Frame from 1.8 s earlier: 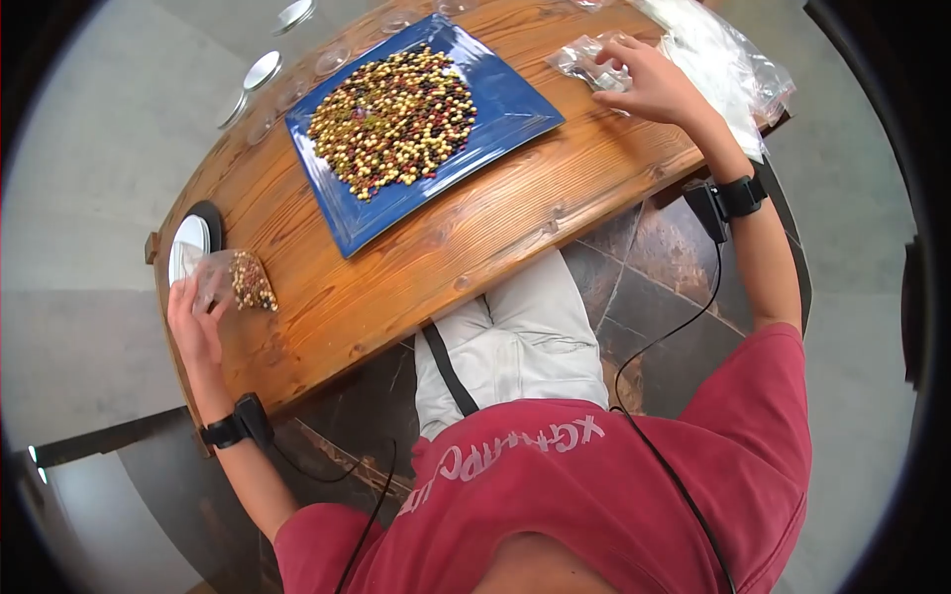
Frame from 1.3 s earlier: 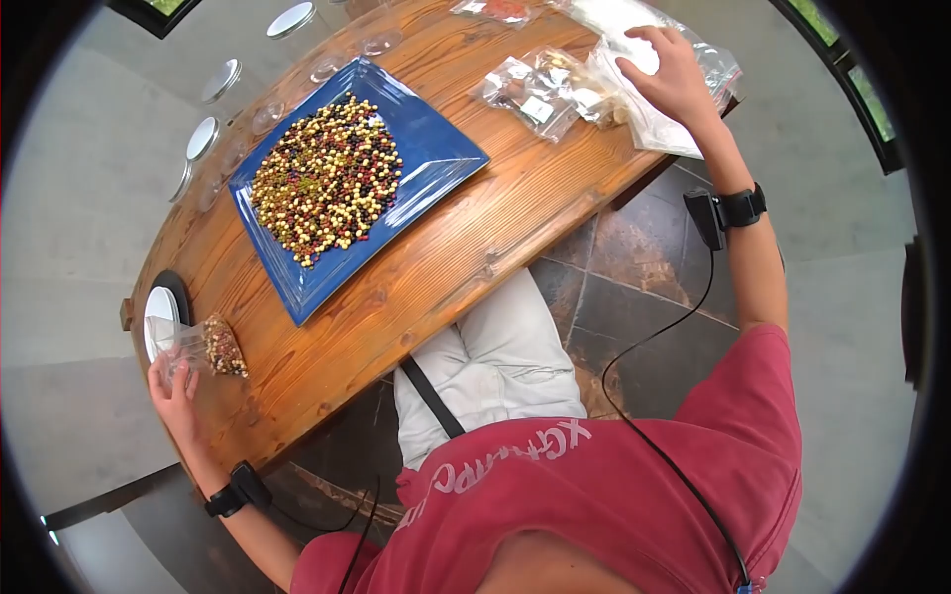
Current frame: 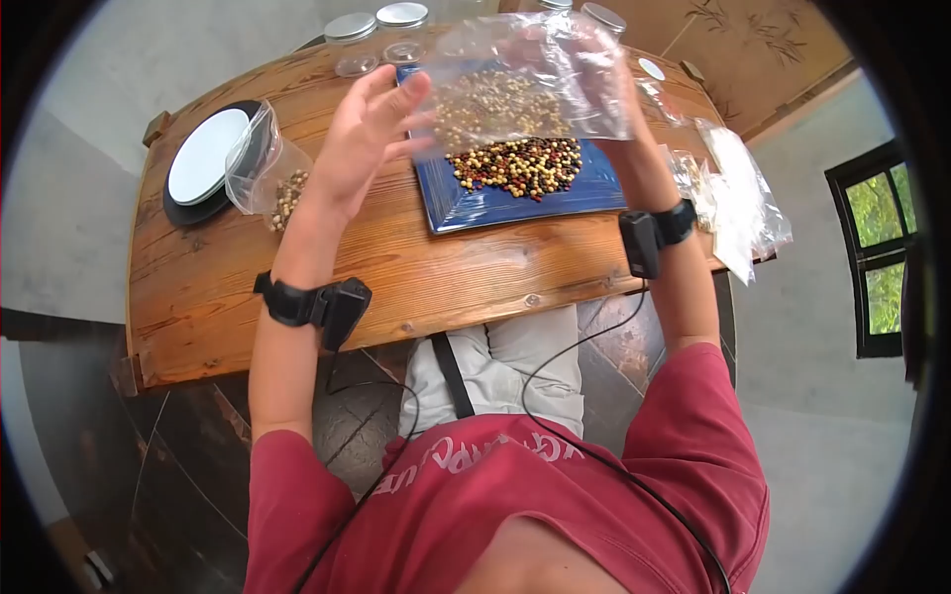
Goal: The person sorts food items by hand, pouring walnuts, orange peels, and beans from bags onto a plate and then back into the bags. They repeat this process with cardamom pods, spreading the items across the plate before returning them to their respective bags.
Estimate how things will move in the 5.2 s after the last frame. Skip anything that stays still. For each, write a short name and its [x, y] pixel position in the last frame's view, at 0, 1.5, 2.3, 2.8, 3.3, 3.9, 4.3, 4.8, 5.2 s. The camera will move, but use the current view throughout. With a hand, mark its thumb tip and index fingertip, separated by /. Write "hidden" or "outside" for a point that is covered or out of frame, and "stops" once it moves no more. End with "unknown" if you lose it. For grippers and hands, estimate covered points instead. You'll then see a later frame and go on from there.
clear zip bag with red seal: [523, 82] [463, 116] [426, 134] [442, 148] [442, 150] [421, 167] [427, 174] [466, 162] [457, 165]
pile of mixed beans: [510, 141] [510, 141] [511, 125] [495, 129] [500, 134] [501, 134] [500, 133] [513, 137] [513, 137]
left hand: [424, 90]/[413, 72] [466, 134]/[479, 60] [429, 149]/[434, 106] [465, 177]/[467, 104] [471, 195]/[459, 99] [452, 111]/[445, 93] [467, 138]/[436, 130] [479, 111]/[468, 131] [453, 99]/[460, 120]
right hand: [565, 44]/[542, 30] [485, 126]/[494, 104] [452, 158]/[444, 123] [477, 164]/[487, 98] [475, 141]/[482, 124] [480, 132]/[491, 125] [485, 120]/[498, 122] [510, 59]/[502, 84] [491, 60]/[467, 77]

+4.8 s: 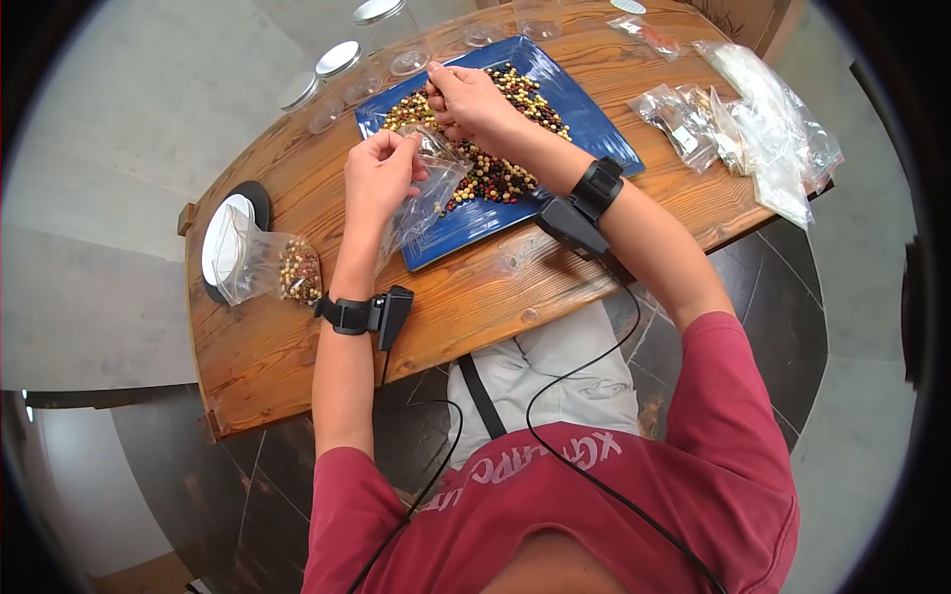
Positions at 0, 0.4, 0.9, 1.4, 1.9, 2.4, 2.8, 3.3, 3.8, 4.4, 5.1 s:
clear zip bag with red seal: [423, 189] [414, 195] [396, 206] [369, 203] [324, 188] [305, 192] [321, 187] [324, 186] [330, 184] [336, 184] [339, 183]
pile of mixed beans: [487, 141] [487, 141] [487, 141] [487, 141] [487, 141] [469, 122] [476, 126] [480, 141] [471, 143] stops
left hand: [416, 133]/[414, 157] [384, 133]/[401, 150] [363, 138]/[382, 152] [322, 142]/[331, 165] [272, 141]/[276, 170] [268, 157]/[279, 187] [281, 155]/[290, 188] [285, 155]/[295, 188] [290, 154]/[296, 189] [294, 154]/[302, 185] [299, 154]/[306, 184]
right hand: [426, 67]/[430, 95] [403, 78]/[391, 105] [375, 149]/[373, 152] [392, 157]/[412, 157] [353, 148]/[365, 145] [411, 190]/[391, 157] [373, 161]/[369, 121] [434, 119]/[436, 74] [433, 146]/[419, 94] [603, 49]/[597, 46] [634, 92]/[637, 87]

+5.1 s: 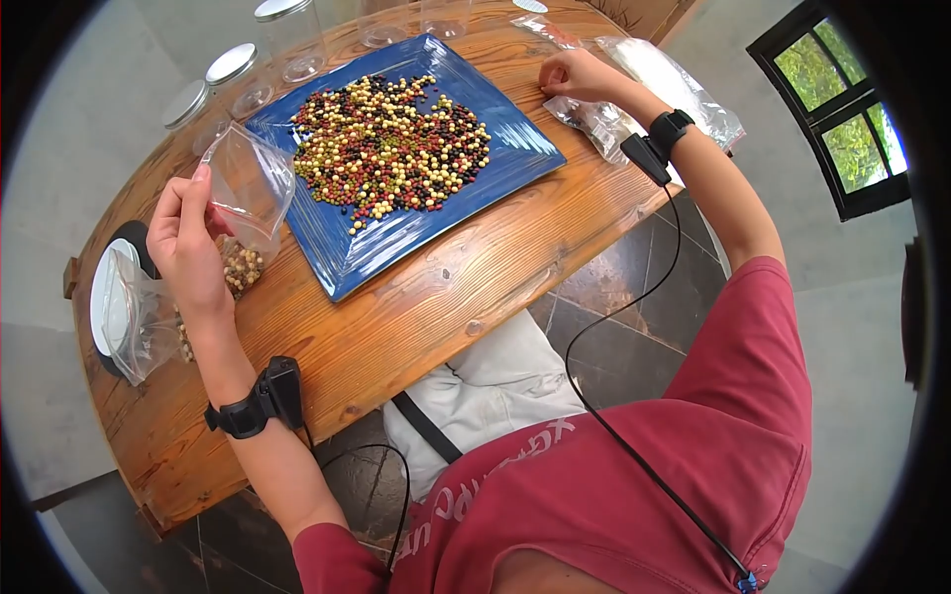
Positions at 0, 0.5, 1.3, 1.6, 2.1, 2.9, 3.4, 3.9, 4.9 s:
clear zip bag with red seal: [247, 200] [256, 201] [278, 201] [279, 181] [317, 167] [299, 190] [287, 200] [276, 183] [256, 182]
pile of mixed beans: [388, 148] [388, 148] [365, 164] [365, 157] [374, 176] [374, 176] [374, 176] [374, 176] [362, 157]
left hand: [198, 167]/[207, 206] [214, 164]/[220, 204] [243, 157]/[254, 194] [248, 128]/[258, 161] [294, 109]/[300, 141] [272, 115]/[282, 139] [244, 126]/[258, 143] [205, 130]/[211, 165] [183, 144]/[187, 178]
right hand: [545, 87]/[547, 82] [441, 117]/[434, 96] [350, 156]/[356, 136] [341, 129]/[363, 127] [344, 49]/[343, 77] [285, 100]/[275, 120] [230, 123]/[231, 162] [311, 131]/[330, 135] [348, 181]/[335, 101]

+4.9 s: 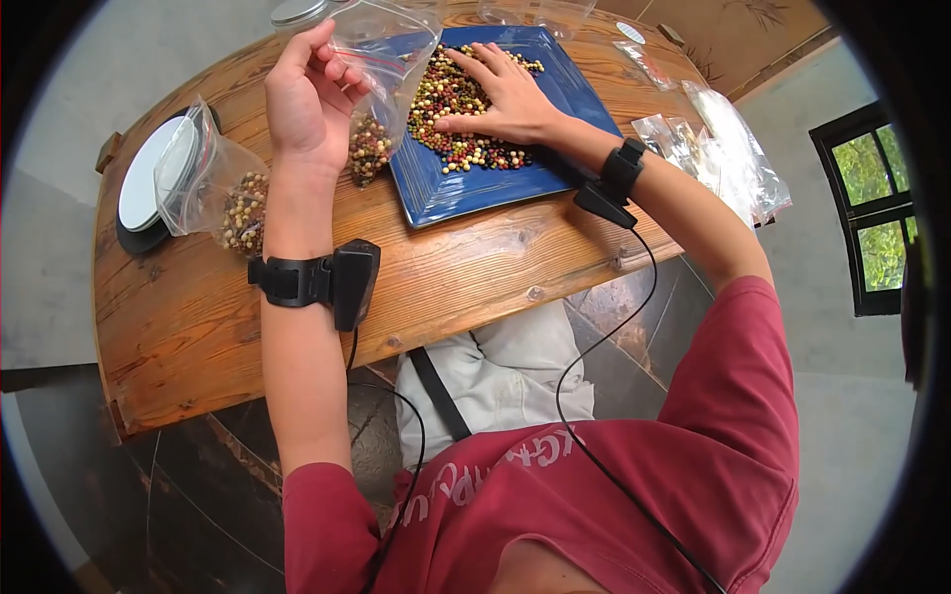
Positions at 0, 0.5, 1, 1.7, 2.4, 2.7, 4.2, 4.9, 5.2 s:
clear zip bag with red seal: [383, 86] [397, 89] [426, 95] [434, 108] [409, 112] [406, 114] [396, 93] [418, 96] [418, 96]
pile of mixed beans: [470, 110] [475, 113] [478, 118] [476, 129] stops
left hand: [325, 23]/[315, 56] [350, 23]/[345, 53] [408, 35]/[404, 67] [429, 41]/[430, 71] [396, 31]/[397, 62] [391, 35]/[396, 56] outside/[223, 15] [189, 82]/[188, 80] [189, 89]/[190, 86]
right hand: [444, 129]/[452, 55] [441, 121]/[442, 99] [470, 62]/[478, 78] outside/[443, 3] outside/[397, 10] [415, 7]/[393, 26] [447, 49]/[444, 39] [511, 42]/[495, 34] [535, 43]/[521, 44]

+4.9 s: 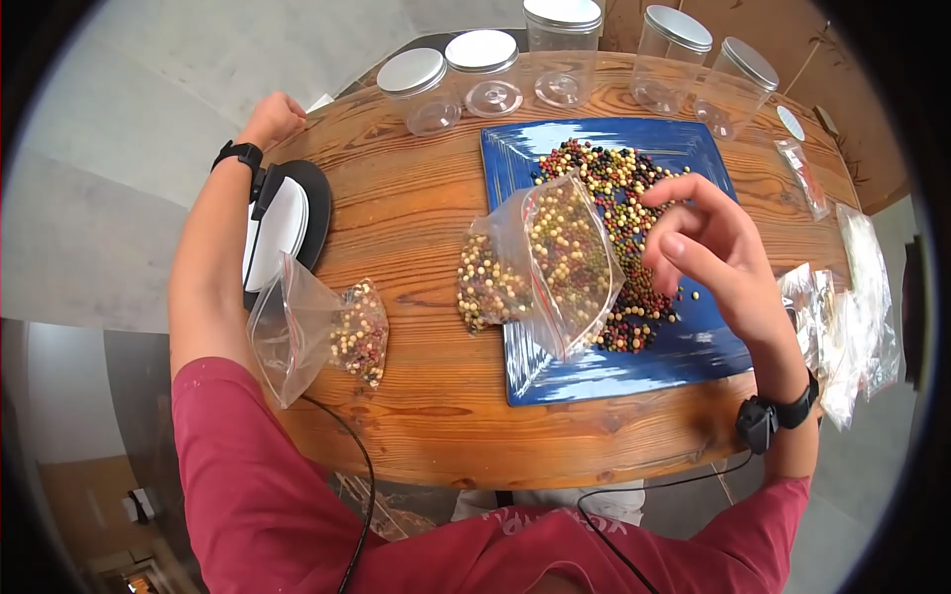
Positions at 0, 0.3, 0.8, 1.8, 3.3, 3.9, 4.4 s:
clear zip bag with red seal: [538, 267] [538, 267] [538, 267] [538, 267] [508, 252] [506, 236] [521, 260]
left hand: [301, 123]/[301, 118] [303, 127]/[304, 123] [302, 135]/[302, 138] [302, 150]/[304, 148] [444, 191]/[440, 149] [448, 159]/[449, 127] [523, 215]/[521, 176]
right hand: [665, 238]/[648, 201] [694, 224]/[678, 205] [686, 235]/[681, 228] [696, 253]/[693, 247] [550, 295]/[577, 191] [565, 263]/[553, 224] [568, 276]/[580, 230]

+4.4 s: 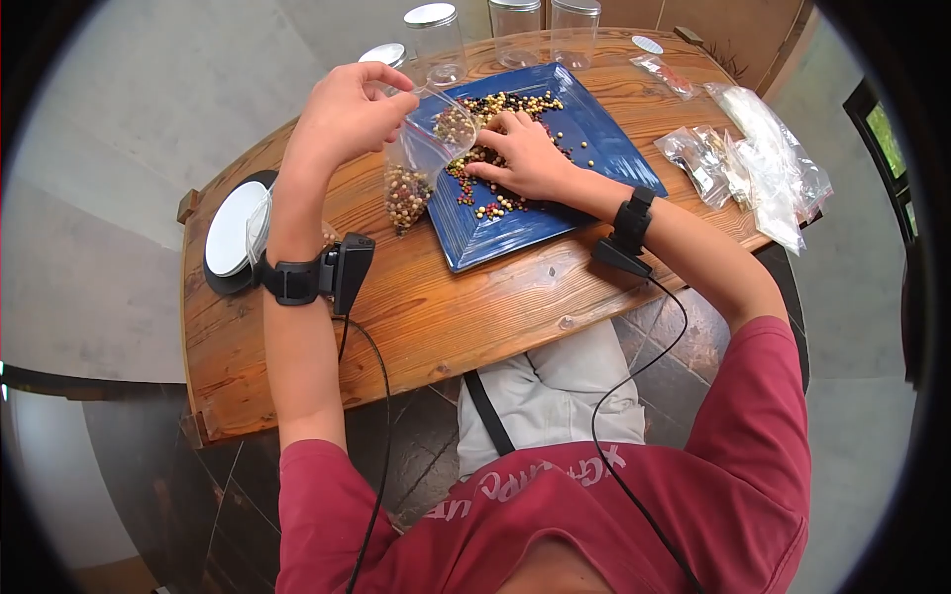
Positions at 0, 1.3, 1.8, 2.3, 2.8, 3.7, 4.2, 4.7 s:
clear zip bag with red seal: [425, 151] [433, 168] [431, 170] [423, 181] [409, 157] [441, 148] [438, 140] [428, 153]
pile of mixed beans: [502, 151] [482, 170] stops
left hand: [409, 102]/[407, 93] [432, 99]/[431, 88] [427, 92]/[421, 77] [419, 104]/[410, 85] [382, 109]/[382, 101] [377, 87]/[379, 79] [381, 91]/[379, 85] [370, 93]/[369, 91]
right hand: [470, 172]/[471, 144] [461, 48]/[453, 74] [442, 66]/[433, 86] [434, 121]/[422, 114] [423, 122]/[447, 131] [458, 71]/[455, 90] [459, 67]/[467, 86] [368, 330]/[382, 307]

